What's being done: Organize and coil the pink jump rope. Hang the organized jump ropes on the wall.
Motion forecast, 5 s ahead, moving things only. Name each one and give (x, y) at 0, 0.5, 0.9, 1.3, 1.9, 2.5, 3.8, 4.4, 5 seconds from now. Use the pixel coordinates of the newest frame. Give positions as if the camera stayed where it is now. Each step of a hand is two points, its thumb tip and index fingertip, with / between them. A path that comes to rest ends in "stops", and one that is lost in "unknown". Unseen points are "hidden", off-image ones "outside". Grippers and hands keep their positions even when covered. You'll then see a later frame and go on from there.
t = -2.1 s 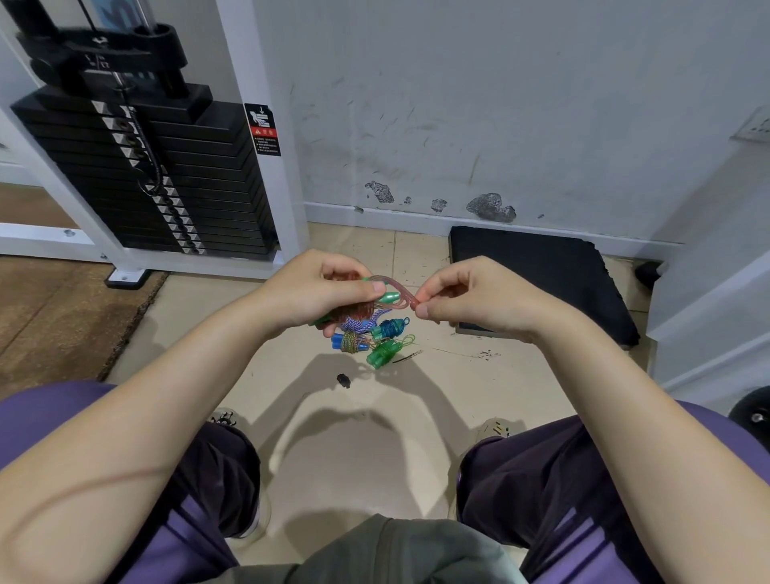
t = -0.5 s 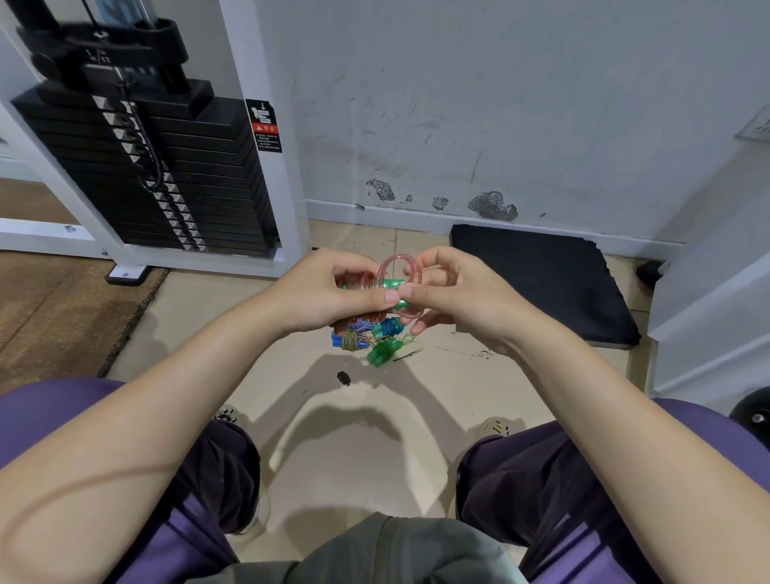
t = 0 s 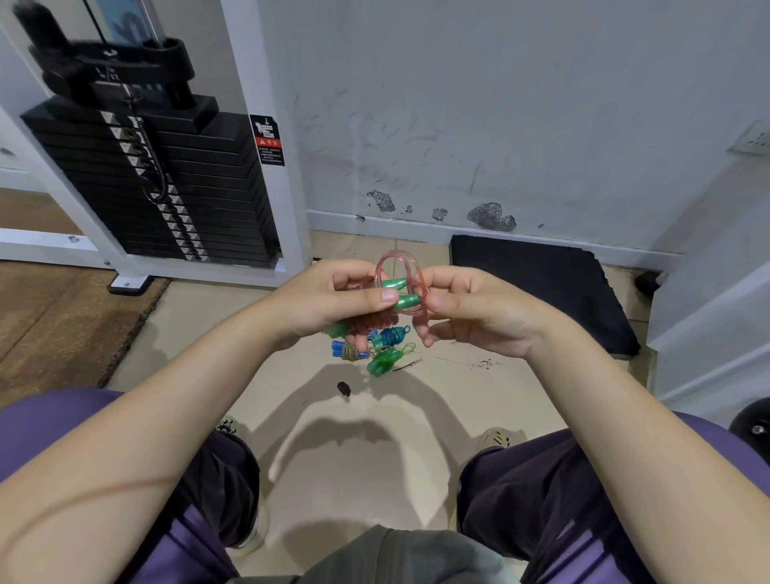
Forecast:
pink jump rope with green handles: (373, 313) (349, 309) (372, 343) (360, 343) (360, 341) (361, 325) (347, 361) (351, 241) (369, 242)
green jump rope: (385, 361) (385, 361) (385, 361) (385, 361) (385, 361) (385, 361) (375, 363) (412, 242) (411, 243)
yellow jump rope with blue handles: (350, 350) (350, 350) hidden hidden hidden hidden (351, 373) (378, 242) hidden
left hand: (402, 297)/(402, 297) (380, 294)/(373, 301) (408, 332)/(396, 338) (405, 326)/(380, 338) (399, 337)/(376, 343) (382, 331)/(365, 337) (360, 353)/(358, 361) (377, 217)/(381, 217) (387, 223)/(373, 225)
right hand: (417, 309)/(398, 302) (439, 271)/(443, 279) (436, 250)/(449, 262) (434, 250)/(450, 263) (445, 246)/(459, 258) (424, 292)/(431, 303) (368, 360)/(375, 356) (403, 195)/(392, 200) (412, 212)/(403, 232)

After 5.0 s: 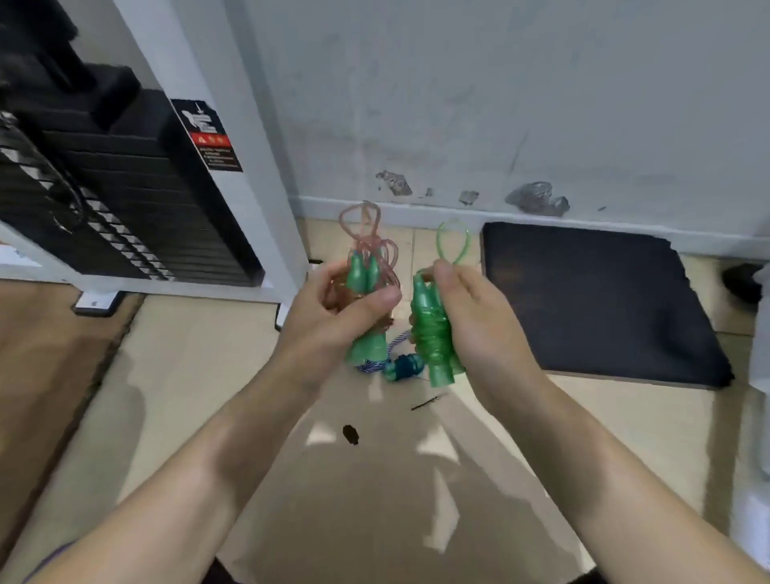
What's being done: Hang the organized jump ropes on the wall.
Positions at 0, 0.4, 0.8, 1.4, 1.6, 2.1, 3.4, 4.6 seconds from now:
pink jump rope with green handles: (366, 315) (348, 354) hidden hidden hidden hidden hidden hidden
left hand: (392, 293)/(372, 276) (373, 289)/(355, 296) unknown
right hand: (435, 268)/(420, 297) (426, 278)/(417, 276) unknown

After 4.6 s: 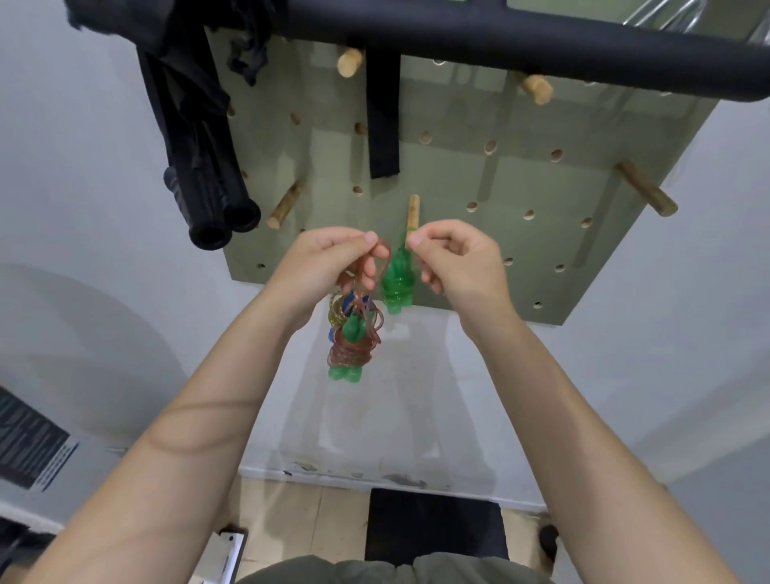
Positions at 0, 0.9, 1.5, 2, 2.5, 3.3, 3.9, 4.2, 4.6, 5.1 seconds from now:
pink jump rope with green handles: (350, 347) (393, 320) (402, 304) (400, 290) (403, 299) (403, 299) hidden hidden hidden hidden
yellow jump rope with blue handles: (339, 313) (361, 306) (371, 295) (371, 271) (383, 337) (387, 288) (393, 299) stops
left hand: (373, 237)/(385, 256) (397, 250)/(399, 251) (404, 241)/(402, 240) (390, 218)/(388, 216) (385, 231)/(395, 235) (406, 213)/(405, 213) (326, 430)/(329, 441) outside outside outside
right hand: (412, 239)/(415, 241) (407, 247)/(409, 250) (417, 237)/(417, 240) (417, 213)/(423, 214) (397, 239)/(398, 242) (421, 214)/(417, 224) (396, 456)/(388, 465) outside outside outside

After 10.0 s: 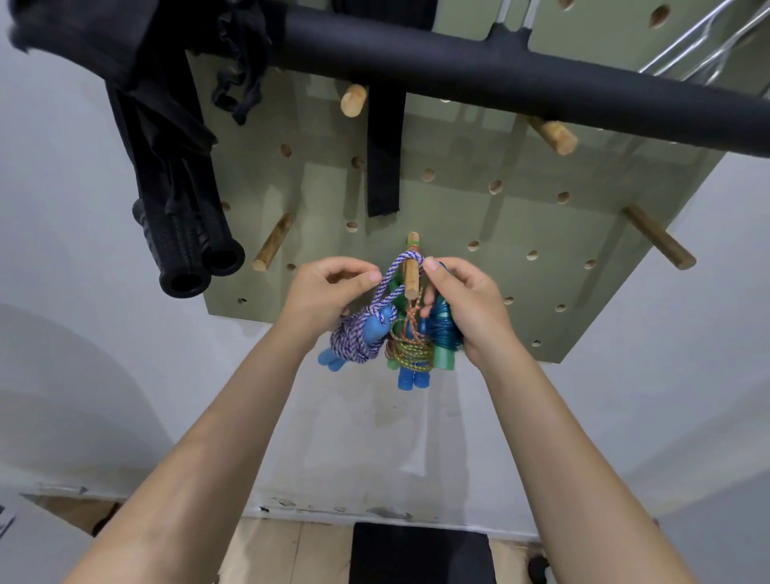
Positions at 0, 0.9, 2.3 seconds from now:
purple-white jump rope with blue handles: (359, 335) (382, 362) (382, 362)
teal jump rope with green handles: (444, 328) (412, 386) (382, 318)
left hand: (377, 276)/(377, 273) (400, 315)/(403, 322) (397, 267)/(393, 272)
right hand: (426, 259)/(420, 273) (418, 326)/(422, 329) (426, 277)/(426, 279)

